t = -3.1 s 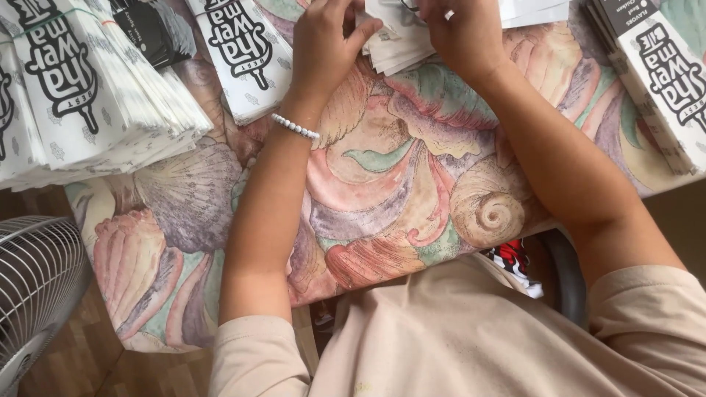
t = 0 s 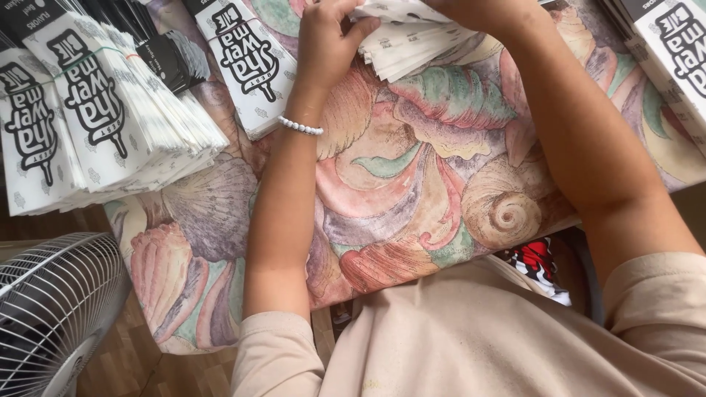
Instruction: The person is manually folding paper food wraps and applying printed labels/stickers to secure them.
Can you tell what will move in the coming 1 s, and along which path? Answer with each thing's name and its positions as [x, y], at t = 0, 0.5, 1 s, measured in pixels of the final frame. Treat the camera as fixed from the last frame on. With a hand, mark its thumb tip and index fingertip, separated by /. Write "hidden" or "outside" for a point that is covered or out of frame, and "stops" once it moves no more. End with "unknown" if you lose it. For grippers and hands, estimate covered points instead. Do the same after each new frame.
printed shawarma paper wrap: [410, 9] [378, 13] [417, 70]
left hand: [385, 16]/[366, 27] outside/[336, 21] [325, 138]/[344, 113]

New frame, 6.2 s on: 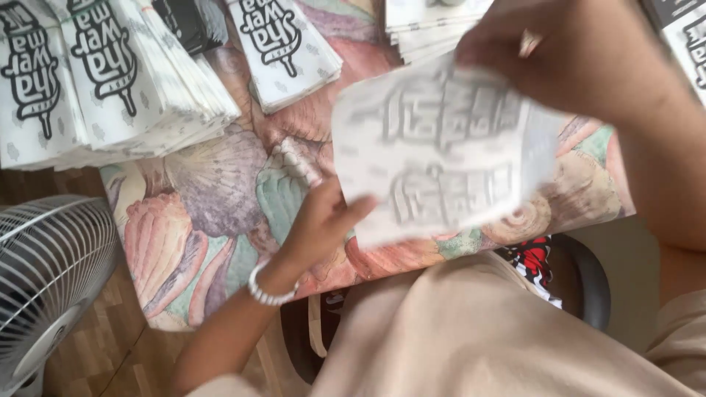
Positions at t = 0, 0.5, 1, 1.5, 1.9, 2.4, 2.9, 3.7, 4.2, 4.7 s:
printed shawarma paper wrap: [441, 154] [441, 175] [440, 175] [443, 175] [445, 173] stops
left hand: [370, 193]/[361, 185] [377, 120]/[378, 108] [369, 111]/[368, 111] [365, 106]/[376, 105] [363, 105]/[367, 108] [360, 105]/[363, 108] [363, 104]/[368, 105] [365, 105]/[362, 106] [359, 103]/[377, 97] [356, 100]/[360, 106]
right hand: [451, 69]/[453, 78] [421, 102]/[419, 109] [438, 106]/[440, 110] [486, 96]/[481, 104] [489, 100]/[478, 104] [501, 95]/[490, 98] [501, 106]/[494, 96] [510, 110]/[488, 98] [511, 101]/[484, 98] [438, 103]/[428, 88]

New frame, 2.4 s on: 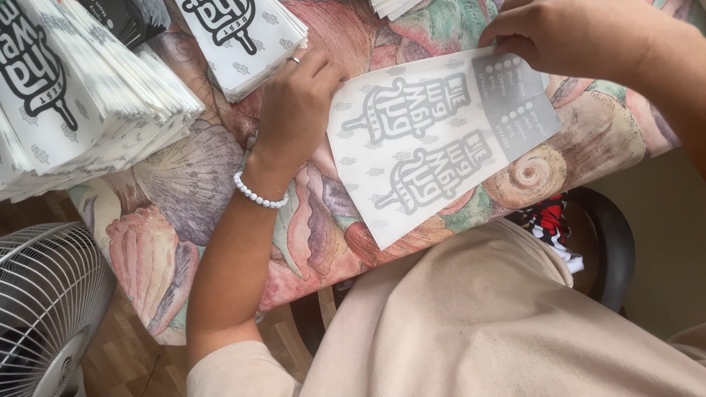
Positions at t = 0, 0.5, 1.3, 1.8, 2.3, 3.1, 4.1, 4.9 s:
left hand: [338, 74]/[342, 78] [341, 73]/[347, 73] [343, 74]/[340, 76] [337, 72]/[356, 62] [333, 69]/[338, 76] [315, 72]/[318, 95] [326, 81]/[321, 95] [345, 111]/[359, 79]
right hand: [500, 38]/[487, 43] [501, 51]/[492, 40] [510, 54]/[484, 43] [512, 43]/[480, 45] [428, 59]/[414, 42] [431, 65]/[407, 65] [423, 69]/[377, 73] [491, 49]/[455, 52]

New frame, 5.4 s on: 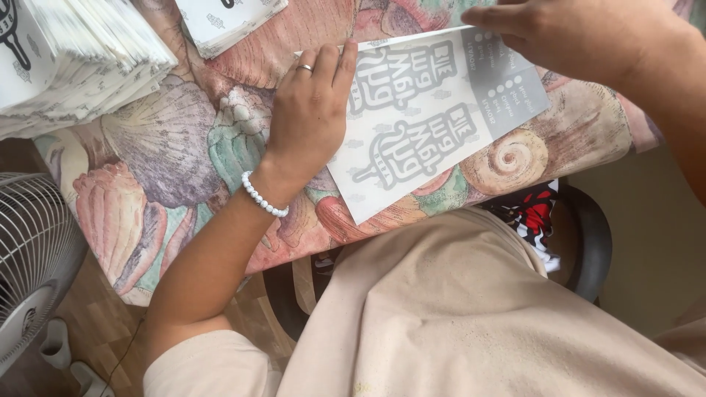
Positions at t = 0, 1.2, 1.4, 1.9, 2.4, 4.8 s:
left hand: [329, 80]/[350, 41] [345, 86]/[394, 37] [349, 84]/[393, 35] [322, 62]/[368, 41] [330, 63]/[374, 39] [223, 53]/outside
right hand: [529, 23]/[468, 17] [559, 33]/[531, 35] outside [511, 37]/[501, 37] [416, 48]/[424, 49] unknown

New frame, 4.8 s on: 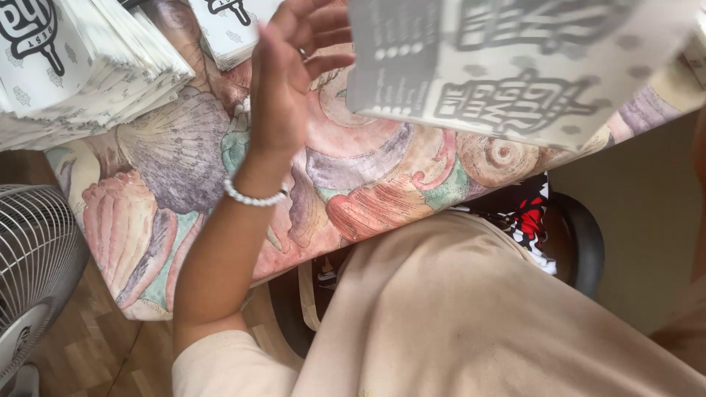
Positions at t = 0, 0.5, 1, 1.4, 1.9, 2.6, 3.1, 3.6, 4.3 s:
printed shawarma paper wrap: hidden [451, 70] [434, 93] [450, 82] [458, 91] [454, 93] [450, 94] [452, 97] [458, 94]
left hand: [269, 44]/[338, 8] [339, 86]/[337, 66] [343, 89]/[344, 83] [346, 92]/[350, 89] [371, 143]/[373, 150] [362, 141]/[369, 144] [350, 143]/[363, 161] [355, 141]/[367, 150] [364, 146]/[371, 150]

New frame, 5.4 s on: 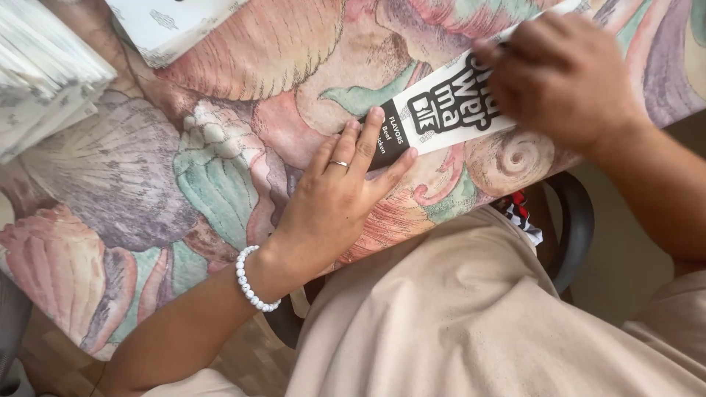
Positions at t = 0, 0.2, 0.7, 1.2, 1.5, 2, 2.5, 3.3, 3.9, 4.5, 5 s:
printed shawarma paper wrap: [466, 97] [464, 100] [467, 96] [466, 96] [466, 96] [482, 84] [468, 101] [481, 85] [469, 95] [418, 85] [530, 76]
left hand: [352, 180]/[415, 149] [360, 183]/[415, 151] [379, 172]/[417, 152] [369, 166]/[410, 154] [377, 167]/[413, 155] [360, 175]/[408, 154] [371, 171]/[408, 158] [356, 177]/[383, 155] [385, 130]/[379, 98] [316, 111]/[314, 122] [477, 74]/[465, 79]
right hand: [490, 53]/[478, 48] [579, 22]/[560, 39] [514, 130]/[510, 116] [534, 119]/[529, 109] [554, 110]/[547, 110] [415, 113]/[406, 93] unknown

